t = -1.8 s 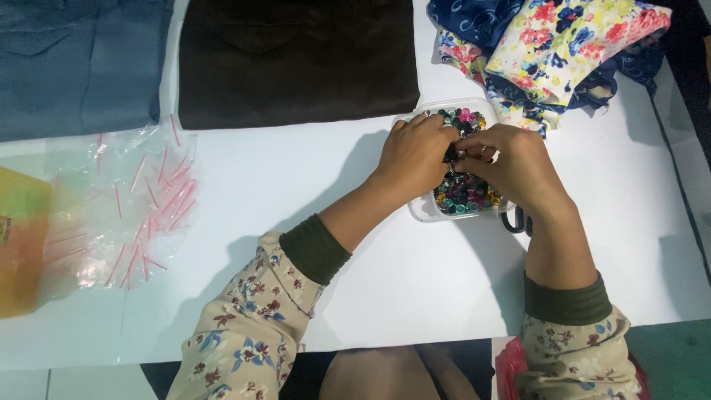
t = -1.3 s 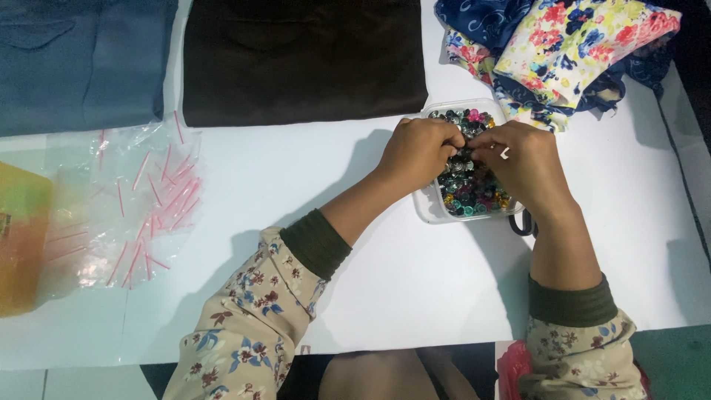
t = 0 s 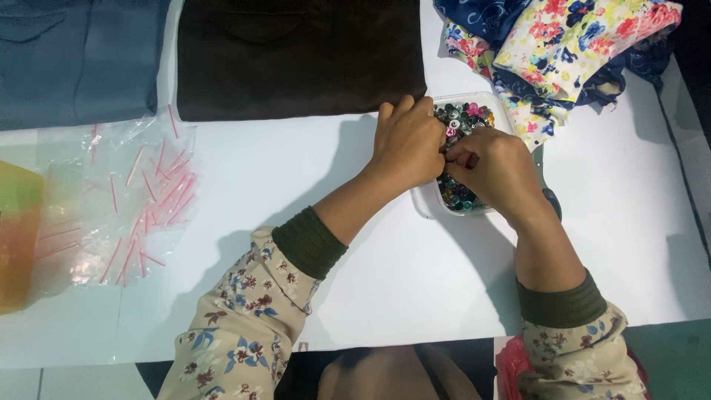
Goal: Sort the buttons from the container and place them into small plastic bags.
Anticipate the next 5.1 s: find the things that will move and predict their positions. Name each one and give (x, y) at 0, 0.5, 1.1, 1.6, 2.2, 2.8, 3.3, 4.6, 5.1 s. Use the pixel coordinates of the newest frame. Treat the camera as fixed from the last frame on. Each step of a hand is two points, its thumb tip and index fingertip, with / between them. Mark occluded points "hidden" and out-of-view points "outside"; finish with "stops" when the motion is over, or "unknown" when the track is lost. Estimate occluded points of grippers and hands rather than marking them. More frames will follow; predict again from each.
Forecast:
dark round button: hidden hidden hidden (346, 143) (331, 152) stops
left hand: (435, 156)/(434, 149) (440, 138)/(439, 143) (436, 120)/(442, 115) (336, 149)/(342, 139) (320, 155)/(324, 149) (393, 159)/(405, 152) (436, 154)/(444, 144) (440, 134)/(437, 134) (327, 158)/(324, 158)
right hand: (451, 169)/(450, 157) (454, 168)/(448, 151) (468, 123)/(473, 117) (355, 165)/(353, 162) (347, 153)/(345, 151) (458, 117)/(456, 105) (474, 153)/(471, 144) (475, 123)/(476, 120) (353, 177)/(348, 179)

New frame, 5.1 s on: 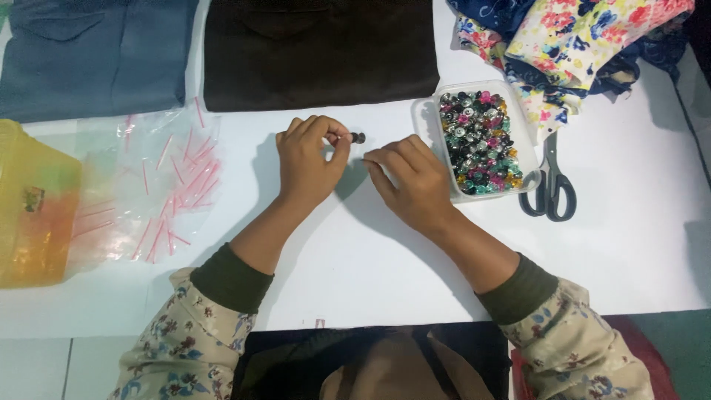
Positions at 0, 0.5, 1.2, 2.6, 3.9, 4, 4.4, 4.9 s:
dark round button: (364, 160) (358, 145) hidden (362, 144) stops
dark round button: hidden hidden hidden hidden (380, 132) (364, 140) (345, 152) (353, 160)
dark round button: hidden hidden hidden hidden (395, 126) (371, 140) (360, 153) (361, 155)
left hand: (346, 142)/(343, 142) (342, 151)/(342, 151) (387, 161)/(393, 150) (455, 115)/(459, 102) (373, 134)/(379, 129) (355, 147)/(363, 137) (336, 157)/(341, 147) (339, 157)/(339, 145)
right hand: (371, 157)/(367, 158) (366, 140)/(365, 141) (419, 106)/(419, 106) (482, 101)/(473, 99) (404, 123)/(393, 117) (381, 143)/(370, 135) (369, 153)/(363, 137) (374, 150)/(369, 136)

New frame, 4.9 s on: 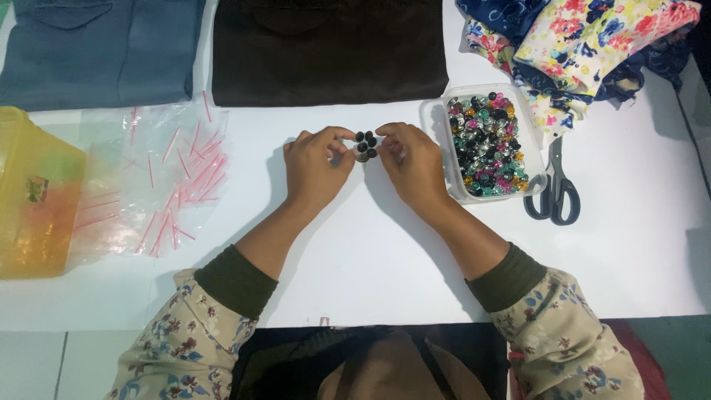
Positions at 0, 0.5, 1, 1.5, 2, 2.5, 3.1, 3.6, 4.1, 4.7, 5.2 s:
left hand: (350, 153)/(351, 142) (380, 150)/(386, 142) (463, 140)/(466, 126) (462, 106)/(466, 103) (457, 113)/(462, 116) (465, 117)/(477, 115) (475, 102)/(486, 91) (484, 109)/(490, 102) (454, 98)/(468, 84) (468, 126)/(486, 115) (466, 133)/(481, 122)
right hand: (386, 148)/(382, 134) (505, 104)/(502, 93) (516, 114)/(507, 106) (518, 103)/(502, 97) (490, 114)/(478, 101) (509, 119)/(491, 114) (500, 128)/(483, 122) (497, 124)/(491, 121) (467, 118)/(457, 102) (495, 126)/(491, 114) (499, 148)/(493, 122)

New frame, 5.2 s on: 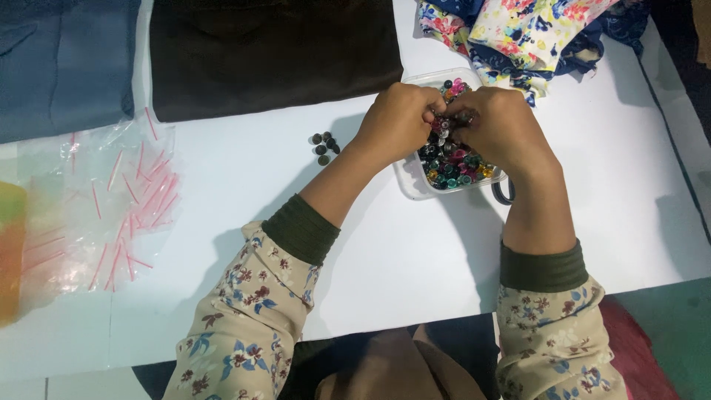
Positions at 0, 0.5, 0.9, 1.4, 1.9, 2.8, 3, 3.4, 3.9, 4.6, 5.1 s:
left hand: (423, 125)/(437, 112) (423, 124)/(438, 113) (424, 124)/(436, 106) (426, 128)/(440, 108) (424, 128)/(441, 110) (430, 121)/(442, 103) (431, 110)/(441, 92) (383, 107)/(390, 84) (319, 172)/(319, 153) (267, 158)/(263, 147) (81, 221)/(84, 208)
right hand: (457, 138)/(449, 111) (450, 124)/(447, 115) (448, 124)/(444, 116) (444, 136)/(442, 123) (440, 139)/(439, 126) (453, 127)/(455, 116) (458, 124)/(452, 104) (443, 85)/(441, 86) (334, 159)/(331, 155) (282, 186)/(275, 184) (142, 196)/(107, 199)

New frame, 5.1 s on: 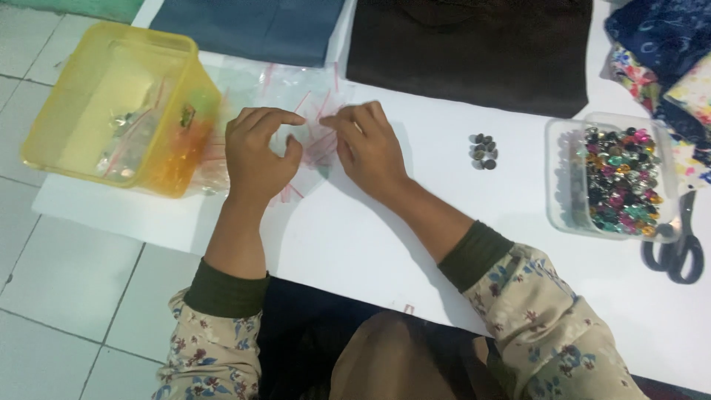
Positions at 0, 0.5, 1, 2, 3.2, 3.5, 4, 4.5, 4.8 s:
small clear zip bag with red strip: hidden (312, 142) (318, 144) (442, 149) (438, 171) (432, 174) (435, 152) stops
left hand: (290, 135)/(303, 124) (302, 137)/(307, 133) (304, 131)/(309, 133) (449, 150)/(439, 145) (452, 187)/(462, 146) (452, 193)/(459, 142) (456, 172)/(450, 132) (458, 171)/(458, 133) (460, 169)/(458, 133)
right hand: (339, 132)/(324, 123) (323, 135)/(319, 131) (327, 136)/(325, 131) (477, 150)/(475, 142) (458, 173)/(453, 170) (452, 182)/(446, 173) (514, 141)/(506, 131) (488, 170)/(492, 163) (487, 163)/(491, 161)

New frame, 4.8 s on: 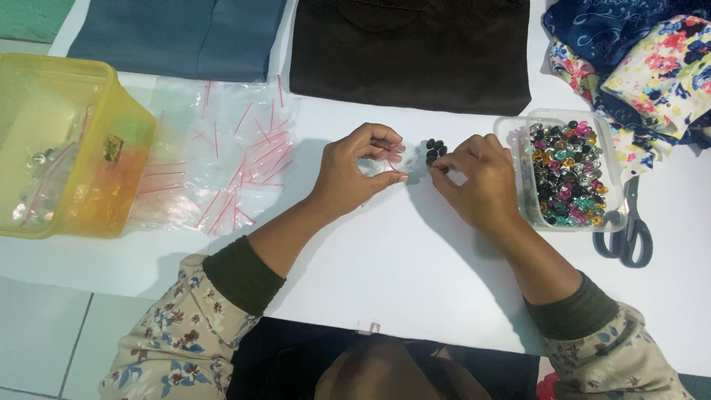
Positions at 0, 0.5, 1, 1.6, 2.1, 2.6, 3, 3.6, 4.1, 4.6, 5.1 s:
small clear zip bag with red strip: (382, 166) (394, 174) (390, 172) (394, 176) (393, 175) (393, 175) (394, 175) (397, 176) (395, 174) (396, 169) (390, 165)
dark round button: (445, 160) (445, 160) (445, 160) (445, 160) (445, 160) (442, 159) (441, 157) (416, 169) hidden hidden hidden
dark round button: (443, 169) (442, 167) (441, 165) (420, 166) hidden hidden hidden hidden hidden hidden hidden
dark round button: (430, 168) (412, 158) hidden hidden hidden hidden hidden hidden hidden hidden hidden
left hand: (406, 179)/(399, 143) (416, 189)/(411, 154) (416, 185)/(408, 150) (417, 191)/(412, 154) (416, 190)/(410, 153) (417, 189)/(411, 153) (414, 189)/(410, 153) (417, 189)/(414, 154) (416, 191)/(411, 154) (418, 187)/(412, 149) (413, 180)/(408, 144)
right hand: (436, 168)/(439, 166) (431, 161)/(429, 160) (447, 167)/(450, 162) (425, 166)/(426, 161) (450, 143)/(449, 141) (447, 160)/(446, 147) (450, 159)/(448, 153) (424, 164)/(419, 162) (434, 162)/(428, 150) (435, 147)/(434, 139) (452, 143)/(450, 135)

